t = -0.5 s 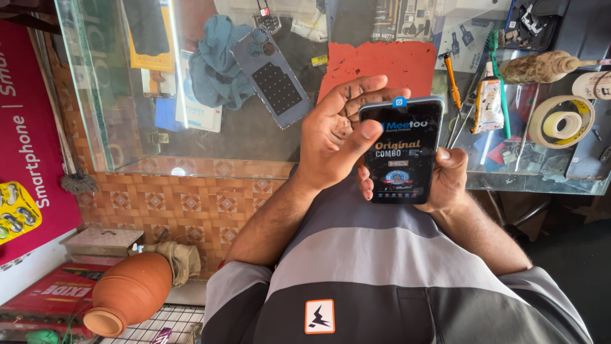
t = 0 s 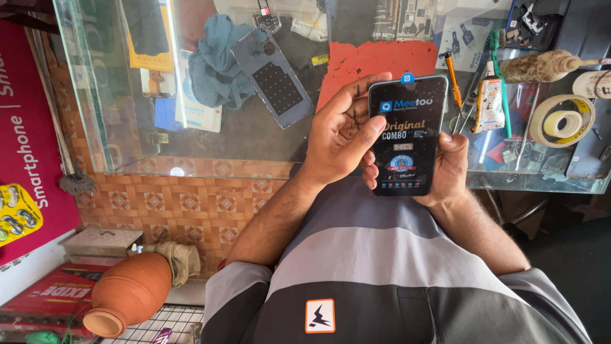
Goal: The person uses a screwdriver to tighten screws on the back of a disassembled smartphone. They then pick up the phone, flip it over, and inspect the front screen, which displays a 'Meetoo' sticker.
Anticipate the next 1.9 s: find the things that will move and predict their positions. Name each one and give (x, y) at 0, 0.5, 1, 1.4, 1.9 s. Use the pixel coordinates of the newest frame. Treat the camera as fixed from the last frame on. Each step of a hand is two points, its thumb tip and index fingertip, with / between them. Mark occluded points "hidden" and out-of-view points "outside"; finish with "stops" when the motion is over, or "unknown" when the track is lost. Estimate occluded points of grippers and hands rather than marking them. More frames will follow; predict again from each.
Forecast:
smartphone with Meetoo screen sticker: (406, 137) (407, 128) (424, 133) (431, 130) (420, 124)
left hand: (380, 120)/(383, 76) (393, 103)/(396, 65) (407, 107)/(415, 66) (410, 100)/(417, 69) (405, 102)/(401, 68)
right hand: (447, 131)/(381, 128) (446, 121)/(386, 117) (471, 140)/(405, 116) (489, 139)/(409, 117) (452, 138)/(408, 115)

